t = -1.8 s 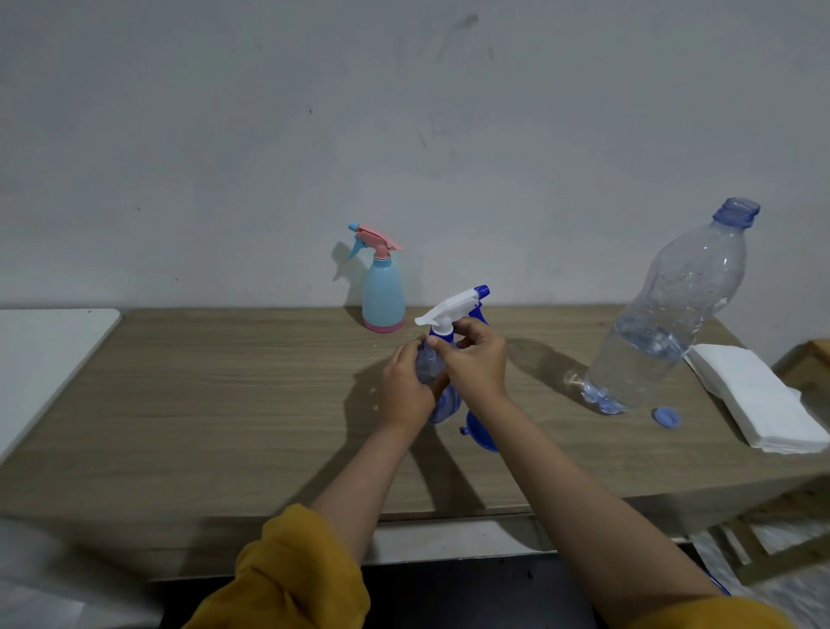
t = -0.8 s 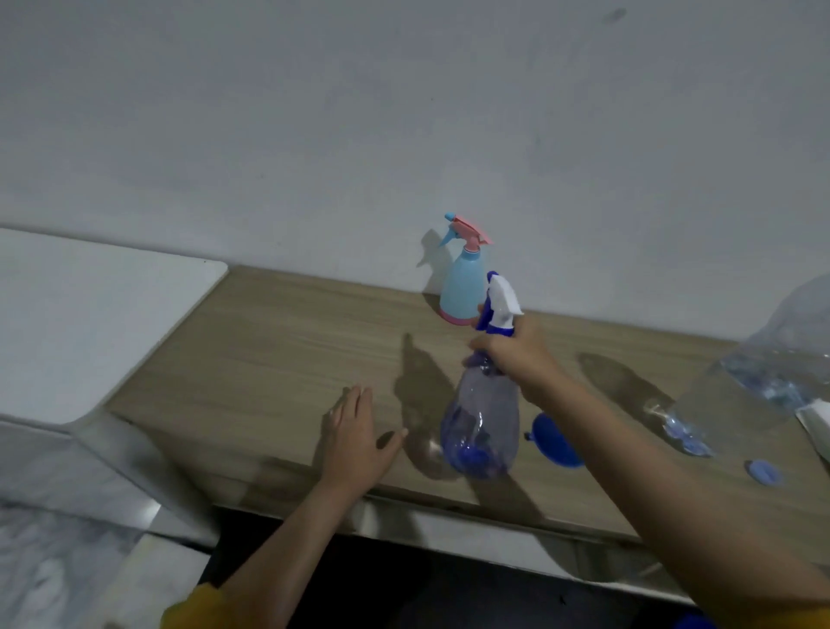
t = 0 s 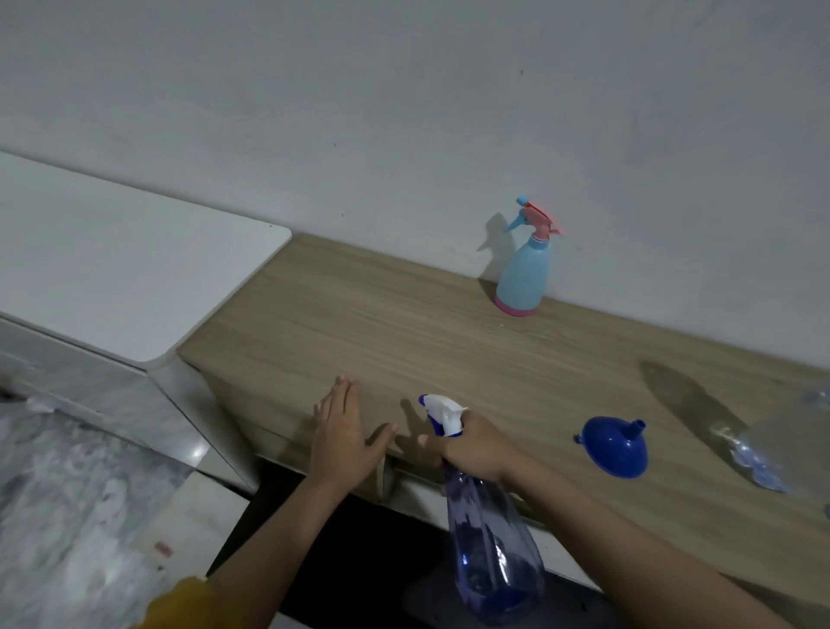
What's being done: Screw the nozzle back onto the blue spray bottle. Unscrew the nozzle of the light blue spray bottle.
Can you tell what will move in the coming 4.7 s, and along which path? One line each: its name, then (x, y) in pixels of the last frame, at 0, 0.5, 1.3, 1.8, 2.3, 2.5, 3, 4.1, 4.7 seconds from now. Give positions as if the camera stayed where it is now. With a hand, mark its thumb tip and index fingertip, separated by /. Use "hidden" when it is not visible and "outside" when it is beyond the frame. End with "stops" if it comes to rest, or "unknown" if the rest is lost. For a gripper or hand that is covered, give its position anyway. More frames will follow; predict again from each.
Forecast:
translucent blue spray bottle with white nozzle: (484, 525) (570, 525) (608, 337) (605, 294) (602, 296) (616, 289) stops
light blue spray bottle with pink base: (524, 278) (524, 278) (524, 278) (524, 278) (528, 275) (526, 274) (544, 284) (543, 396) (546, 396)
pink and light blue spray nozzle: (537, 219) (537, 219) (537, 219) (537, 219) (537, 219) (538, 220) (556, 219) (568, 347) (573, 347)
left hand: (394, 424)/(355, 390) (453, 416)/(412, 375) (647, 356)/(620, 310) (639, 300)/(615, 277) (582, 298)/(550, 272) (549, 291)/(511, 253) (576, 289)/(534, 263) (568, 427)/(537, 372) (561, 427)/(539, 376)
right hand: (417, 440)/(417, 417) (515, 432)/(527, 440) (678, 254)/(687, 254) (662, 236)/(662, 231) (637, 222)/(636, 216) (555, 224)/(556, 204) (584, 228)/(578, 209) (561, 362)/(568, 352) (552, 362)/(604, 342)

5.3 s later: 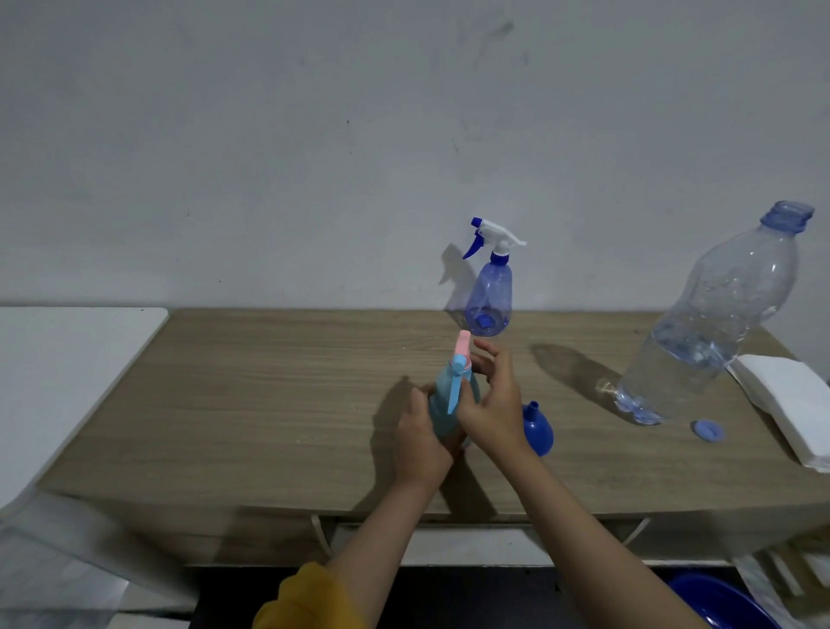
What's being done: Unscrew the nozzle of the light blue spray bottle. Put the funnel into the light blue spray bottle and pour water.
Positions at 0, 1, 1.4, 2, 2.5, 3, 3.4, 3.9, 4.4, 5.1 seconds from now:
light blue spray bottle with pink base: (450, 406) (455, 400) (454, 401) (453, 402) (454, 403) (455, 403) (454, 408) (454, 404) (465, 413) (468, 412)
pink and light blue spray nozzle: (460, 355) (548, 210) (566, 326) (557, 386) (561, 391) (565, 397) stops
blue plastic funnel: (536, 431) (536, 431) (536, 431) (536, 431) (514, 394) (480, 322) (462, 348) stops
large clear mineral water bottle: (708, 319) (708, 319) (708, 319) (708, 319) (708, 319) (708, 319) (708, 319) (708, 319) (708, 319) (674, 339)
left hand: (474, 431)/(441, 395) (474, 423)/(437, 391) (473, 422)/(433, 392) (475, 420)/(432, 388) (476, 421)/(433, 390) (474, 421)/(435, 391) (466, 425)/(433, 393) (487, 416)/(421, 380) (509, 369)/(424, 323) (511, 373)/(443, 329)
right hand: (452, 381)/(472, 344) (524, 241)/(560, 197) (577, 342)/(574, 328) (535, 387)/(541, 361) (505, 408)/(501, 348) (486, 348)/(508, 322) (464, 381)/(486, 345) (506, 383)/(528, 338) (683, 310)/(798, 266) (623, 328)/(677, 223)

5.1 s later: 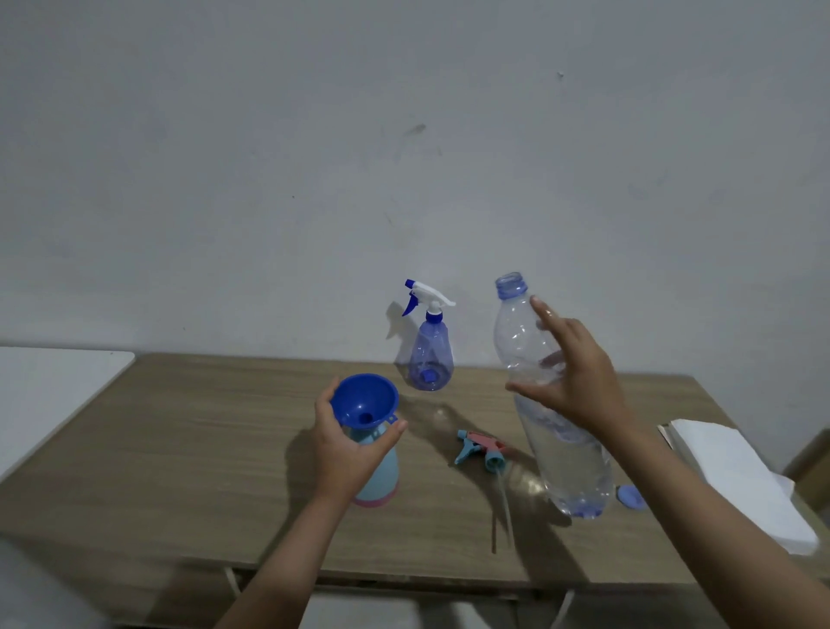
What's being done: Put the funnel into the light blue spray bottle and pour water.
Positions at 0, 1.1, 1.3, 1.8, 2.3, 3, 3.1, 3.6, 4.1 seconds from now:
light blue spray bottle with pink base: (375, 464) (360, 471) (358, 473) (357, 474) (357, 474) (364, 471) (365, 469) (363, 466) (362, 463)
large clear mineral water bottle: (551, 399) (549, 511) (557, 514) (565, 512) (532, 492) (584, 376) (581, 385) (586, 378) (586, 378)
left hand: (404, 427)/(346, 381) (400, 433)/(351, 380) (401, 433)/(352, 379) (399, 434)/(352, 379) (399, 436)/(351, 381) (400, 434)/(353, 379) (397, 434)/(353, 382) (398, 438)/(335, 369) (387, 453)/(368, 414)
right hand: (508, 387)/(535, 294) (461, 485)/(400, 382) (462, 487)/(397, 388) (465, 485)/(399, 392) (453, 466)/(407, 357) (554, 356)/(622, 287) (553, 366)/(626, 303) (477, 369)/(498, 328) (334, 427)/(343, 361)

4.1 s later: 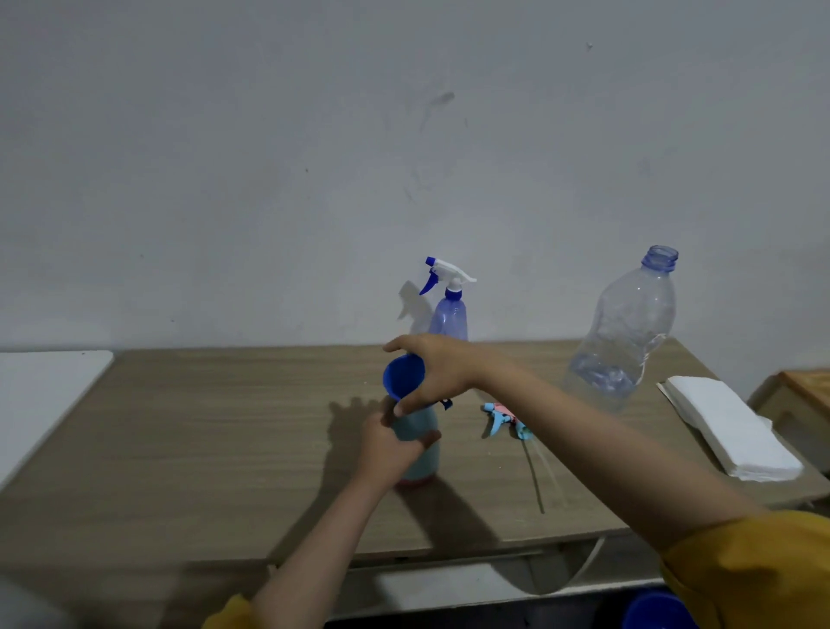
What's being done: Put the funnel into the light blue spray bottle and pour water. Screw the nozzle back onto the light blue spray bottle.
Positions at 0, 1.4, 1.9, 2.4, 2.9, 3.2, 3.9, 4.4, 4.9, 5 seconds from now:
pink and light blue spray nozzle: (504, 416) (510, 417) (508, 385) (470, 293) (427, 327) (410, 375) (417, 376) (421, 376) stops
blue plastic funnel: (409, 379) (472, 467) stops
right hand: (394, 410)/(386, 343) (521, 420)/(530, 416) (512, 397)/(525, 398) (467, 326)/(485, 294) (422, 356)/(446, 324) (404, 404)/(427, 372) (411, 416)/(419, 395) (409, 413)/(410, 392) (409, 407)/(413, 394) (405, 406)/(414, 394)

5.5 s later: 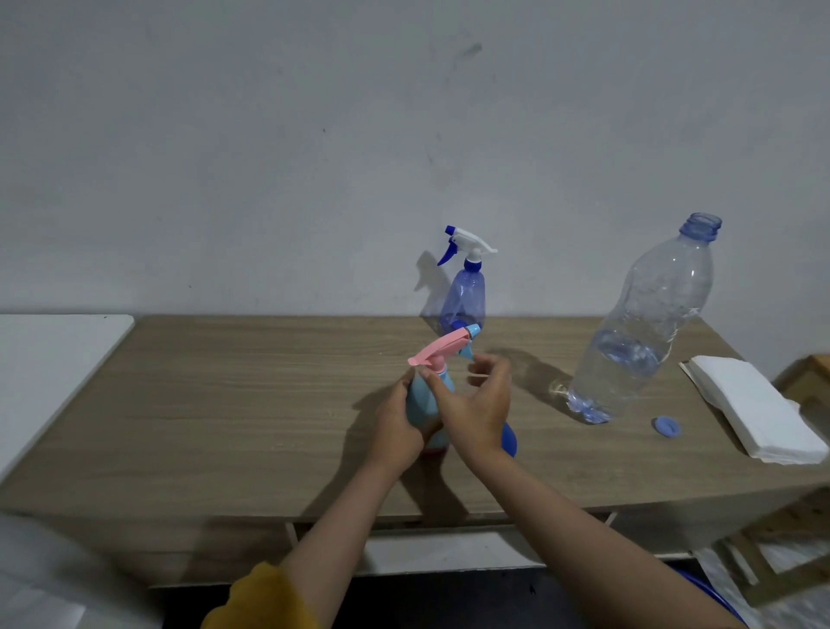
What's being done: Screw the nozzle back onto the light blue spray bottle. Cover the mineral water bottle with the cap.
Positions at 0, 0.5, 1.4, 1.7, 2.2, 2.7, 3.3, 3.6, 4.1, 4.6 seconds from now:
light blue spray bottle with pink base: (427, 407) (409, 416) (406, 571) (450, 525) (419, 447) (416, 353) (394, 296) (393, 303) stops
pink and light blue spray nozzle: (444, 348) (428, 335) (331, 474) (397, 428) (413, 345) (412, 267) (381, 243) (381, 250) (387, 252) (387, 252)
small blue bottle cap: (665, 425) (665, 425) (665, 425) (665, 425) (665, 425) (665, 425) (665, 425) (665, 425) (665, 425) (675, 365)
left hand: (443, 416)/(429, 376) (361, 465)/(319, 434) (274, 492)/(228, 466) (285, 488)/(240, 462) (376, 435)/(339, 394) (433, 372)/(397, 323) (405, 304)/(377, 279) (405, 311)/(377, 286) (490, 353)/(462, 330) (714, 332)/(637, 268)
right hand: (424, 369)/(470, 356) (405, 356)/(415, 338) (327, 509)/(323, 489) (392, 462)/(390, 452) (381, 359)/(400, 323) (400, 266)/(414, 264) (378, 245)/(390, 240) (388, 259)/(390, 246) (540, 414)/(536, 413) (653, 426)/(644, 408)

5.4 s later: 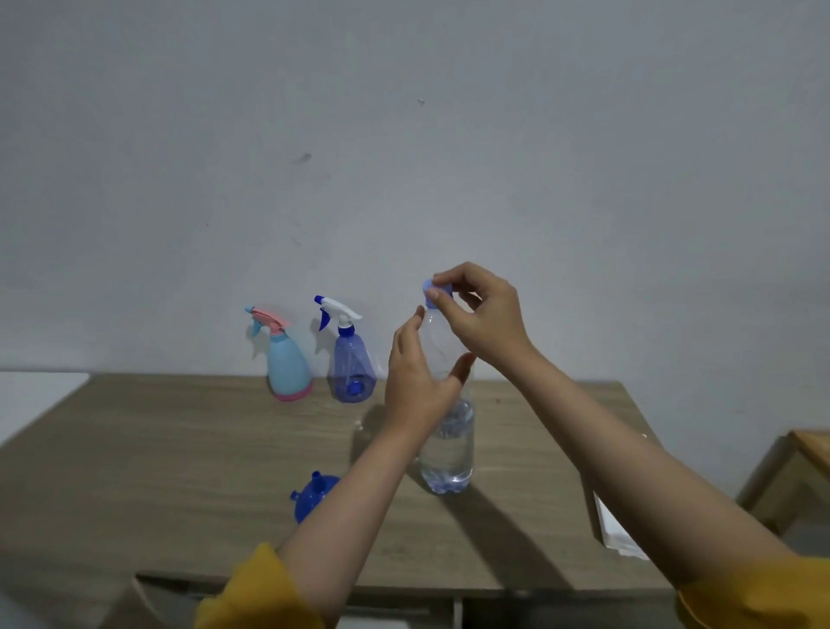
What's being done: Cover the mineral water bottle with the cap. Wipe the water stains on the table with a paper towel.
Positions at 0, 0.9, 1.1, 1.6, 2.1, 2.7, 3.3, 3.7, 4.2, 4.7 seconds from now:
blue plastic funnel: (315, 495) (315, 495) (315, 495) (315, 495) (330, 491) (352, 473) (416, 383) stops
large clear mineral water bottle: (446, 389) (447, 391) (446, 391) (448, 393) (444, 385) (460, 371) (479, 304) (471, 308) (465, 311) (465, 311)
small blue bottle cap: (437, 292) (439, 291) (438, 290) (443, 292) (444, 291) (469, 280) (482, 232) (473, 240) (466, 239) (466, 239)
white paper towel: (619, 529) (619, 529) (619, 529) (619, 529) (619, 529) (619, 529) (619, 529) (619, 529) (619, 529) (643, 484)
left hand: (471, 352)/(420, 308) (473, 354)/(421, 310) (470, 355)/(419, 313) (476, 354)/(420, 309) (367, 493)/(301, 456) (364, 475)/(341, 456) (426, 386)/(407, 370) (432, 390)/(398, 365) (554, 421)/(547, 403) (629, 473)/(637, 457)
right hand: (431, 292)/(434, 289) (422, 294)/(443, 292) (417, 295)/(424, 276) (412, 293)/(444, 293) (428, 439)/(482, 381) (421, 420)/(469, 393) (450, 343)/(491, 320) (446, 357)/(504, 334) (628, 458)/(634, 455) (657, 507)/(656, 510)

